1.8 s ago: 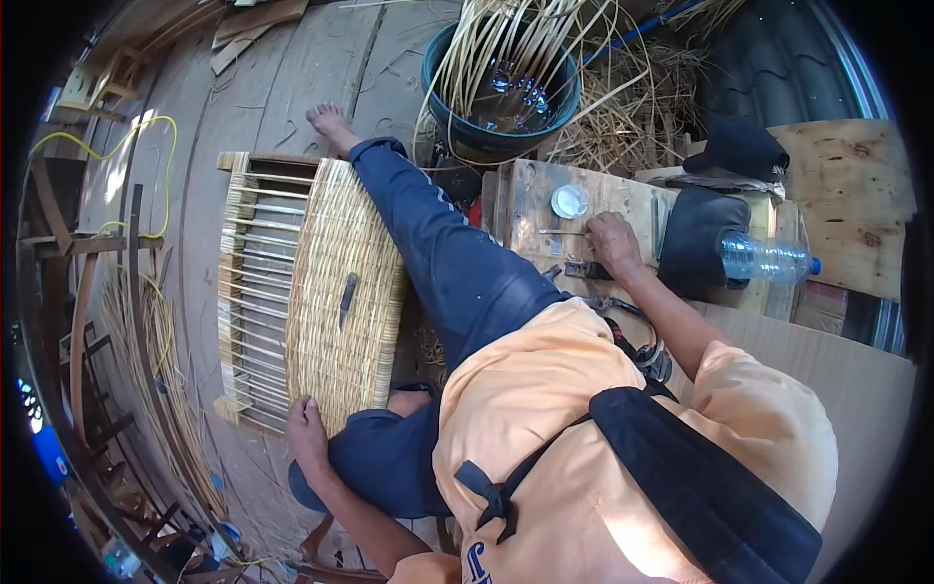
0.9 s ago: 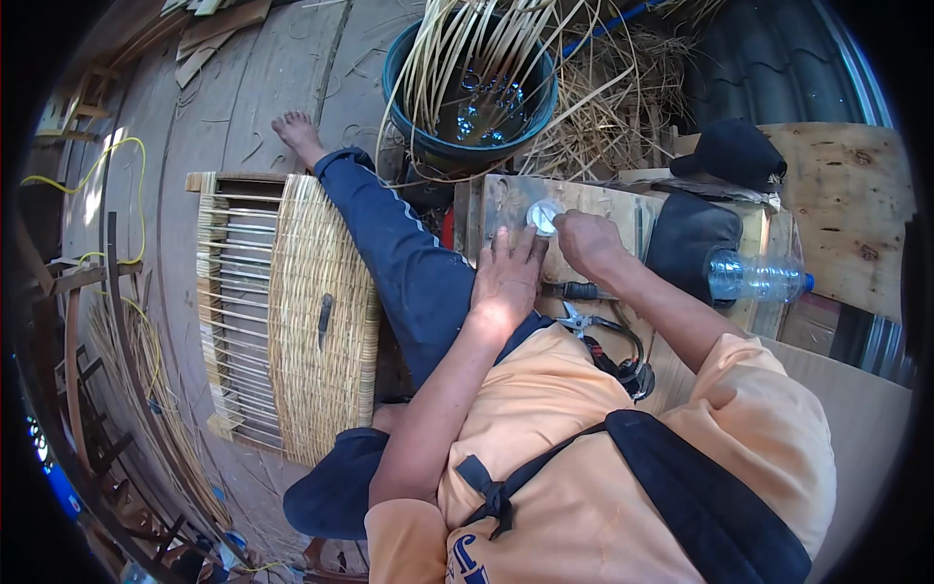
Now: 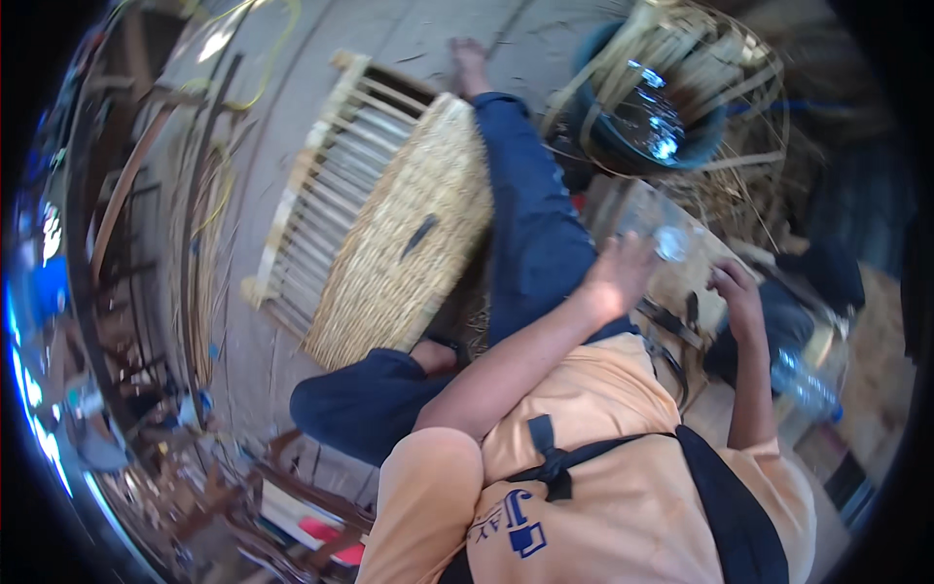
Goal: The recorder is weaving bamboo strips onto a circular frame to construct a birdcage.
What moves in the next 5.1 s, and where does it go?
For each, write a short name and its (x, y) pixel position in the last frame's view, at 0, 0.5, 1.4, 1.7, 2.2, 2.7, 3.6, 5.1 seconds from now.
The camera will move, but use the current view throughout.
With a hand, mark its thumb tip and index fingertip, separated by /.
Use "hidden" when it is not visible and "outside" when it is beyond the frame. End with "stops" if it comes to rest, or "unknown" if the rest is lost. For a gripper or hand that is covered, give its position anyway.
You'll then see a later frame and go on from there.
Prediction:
small thin glue stick: (672, 239) (657, 180) (370, 249) (375, 242) (366, 241) (366, 243) (377, 240) (364, 249)
left hand: (638, 282)/(653, 257) (337, 325)/(335, 318) (360, 257)/(357, 254) (355, 257)/(357, 253) (355, 257)/(360, 254) (355, 257)/(361, 255) (355, 258)/(362, 258) (353, 255)/(355, 260)
right hand: (718, 277)/(711, 272) (657, 213)/(648, 206) (382, 249)/(379, 245) (385, 241)/(383, 237) (378, 239)/(376, 235) (377, 242)/(376, 238) (387, 241)/(388, 239) (371, 243)/(373, 248)

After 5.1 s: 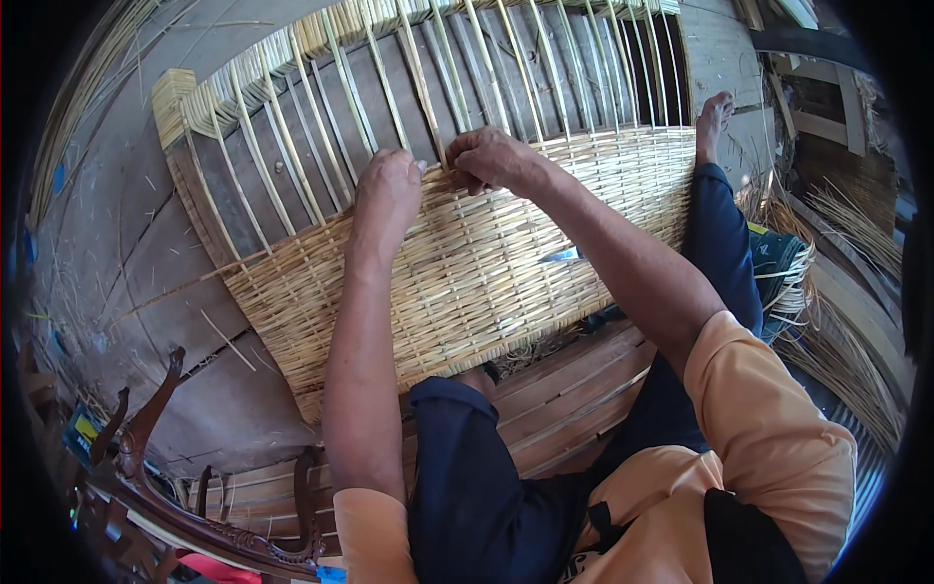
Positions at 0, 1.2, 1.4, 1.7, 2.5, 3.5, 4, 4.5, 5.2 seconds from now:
small thin glue stick: (442, 166) hidden hidden hidden (548, 205) (548, 205) (548, 205) (611, 157) (805, 337)
left hand: (419, 164)/(408, 172) (225, 289)/(221, 294) (193, 287)/(208, 281) (200, 283)/(214, 274) (237, 297)/(227, 290) (294, 274)/(261, 257) (466, 230)/(451, 187) (507, 162)/(491, 126) (417, 241)/(394, 213)
right hand: (459, 164)/(451, 172) (435, 170)/(413, 156) (448, 178)/(436, 171) (450, 172)/(443, 171) (423, 201)/(398, 186) (451, 275)/(435, 247) (543, 209)/(541, 193) (597, 186)/(595, 181) (788, 346)/(787, 338)

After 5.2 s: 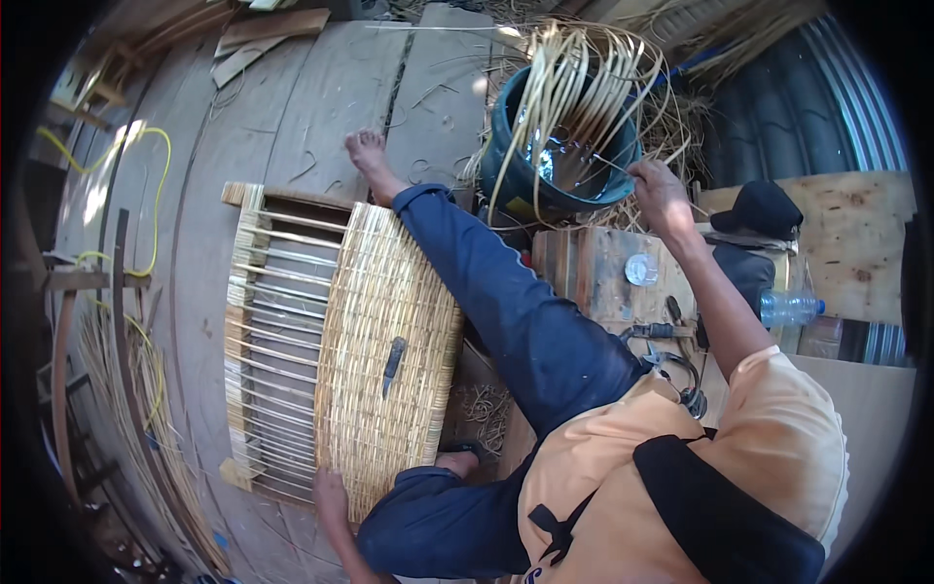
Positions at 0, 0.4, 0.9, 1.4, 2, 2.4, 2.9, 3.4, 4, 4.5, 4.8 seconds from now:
small thin glue stick: (613, 165) (622, 218) (627, 274) (634, 287) (651, 262) (375, 347) (335, 352) (326, 349) (320, 355) (315, 374) (330, 468)
left hand: (334, 475)/(327, 469) (339, 533)/(325, 523) (584, 336)/(574, 302) (611, 301)/(609, 270) (578, 324)/(570, 312) (365, 426)/(365, 424) (322, 370)/(322, 365) (322, 354)/(331, 360) (320, 364)/(322, 361) (357, 385)/(335, 379) (341, 479)/(343, 477)
right hand: (631, 179)/(623, 172) (646, 228)/(638, 222) (636, 280)/(622, 276) (644, 290)/(632, 287) (659, 268)/(650, 267) (408, 328)/(405, 326) (353, 337)/(349, 337) (345, 338)/(343, 337) (331, 333)/(335, 334) (340, 357)/(339, 352) (344, 446)/(340, 444)

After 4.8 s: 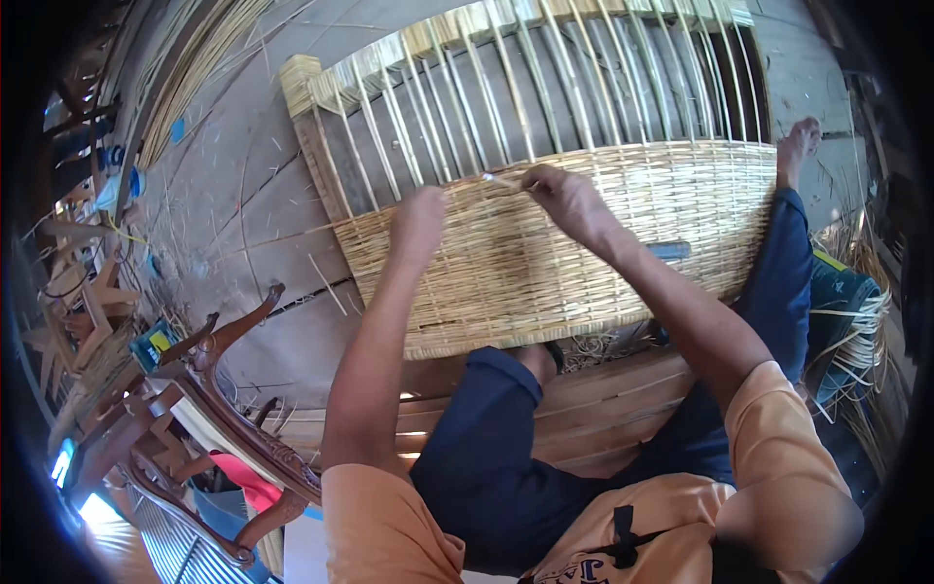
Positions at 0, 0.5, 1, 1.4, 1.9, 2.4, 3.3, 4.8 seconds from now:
small thin glue stick: (504, 181) (452, 189) (411, 197) (407, 201) (405, 199) (405, 194) (754, 294) hidden
left hand: (442, 194)/(441, 195) (370, 167)/(368, 171) (387, 178)/(383, 184) (388, 178)/(384, 185) (389, 177)/(389, 183) (390, 171)/(387, 180) (513, 189)/(495, 156) (454, 315)/(416, 291)
right hand: (535, 187)/(531, 178) (445, 198)/(441, 193) (430, 204)/(431, 196) (421, 204)/(421, 199) (423, 203)/(415, 199) (427, 187)/(421, 185) (760, 317)/(757, 306) (791, 418)/(804, 407)

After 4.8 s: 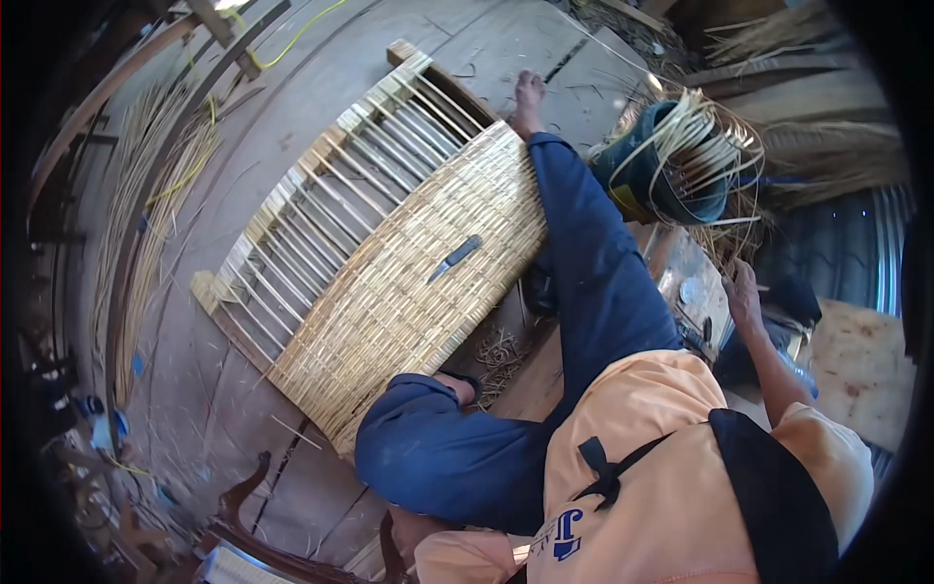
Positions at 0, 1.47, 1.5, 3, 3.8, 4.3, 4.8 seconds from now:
woven rattan panel on wooden frame: (376, 241) (106, 104) (106, 67) (564, 291) (431, 289) (479, 237) (479, 237)
short knife with dark handle: (455, 257) (573, 119) (608, 99) (854, 233) (610, 67) (603, 82) (699, 345)
long pale rattan strip: (252, 409) (252, 409) (252, 409) (252, 409) (252, 409) (362, 341) (269, 247)
right hand: (698, 265)/(700, 245) (570, 176)/(557, 180) (606, 144)/(589, 151) (813, 279)/(782, 307) (567, 98)/(544, 121) (575, 112)/(564, 128) (692, 359)/(694, 355)

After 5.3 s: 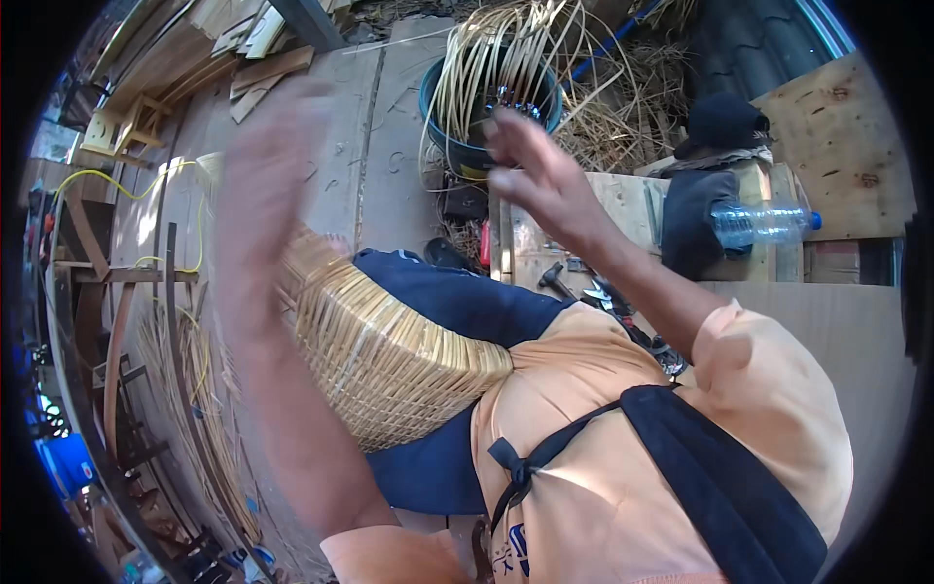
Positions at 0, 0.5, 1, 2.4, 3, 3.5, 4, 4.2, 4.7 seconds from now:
knife with black-wrapped wooden handle: hidden (603, 251) (598, 266) (378, 259) (383, 238) (386, 234) (408, 232) (393, 234) (464, 220)
long pale rattan strip: (360, 256) (473, 129) (452, 144) (439, 147) (433, 144) (432, 145) (470, 147) (477, 141) (476, 149)
left hand: (293, 146)/(293, 128) (379, 196)/(381, 209) (339, 238)/(340, 239) (331, 229)/(327, 202) (339, 237)/(338, 231) (341, 233)/(339, 234) (359, 223)/(359, 237) stops
right hand: (490, 182)/(496, 124) (562, 90)/(558, 98) (612, 275)/(605, 256) (349, 247)/(350, 243) (363, 231)/(362, 223) (374, 223)/(374, 214) (381, 228)/(379, 227) (364, 217)/(367, 227) (435, 207)/(437, 215)

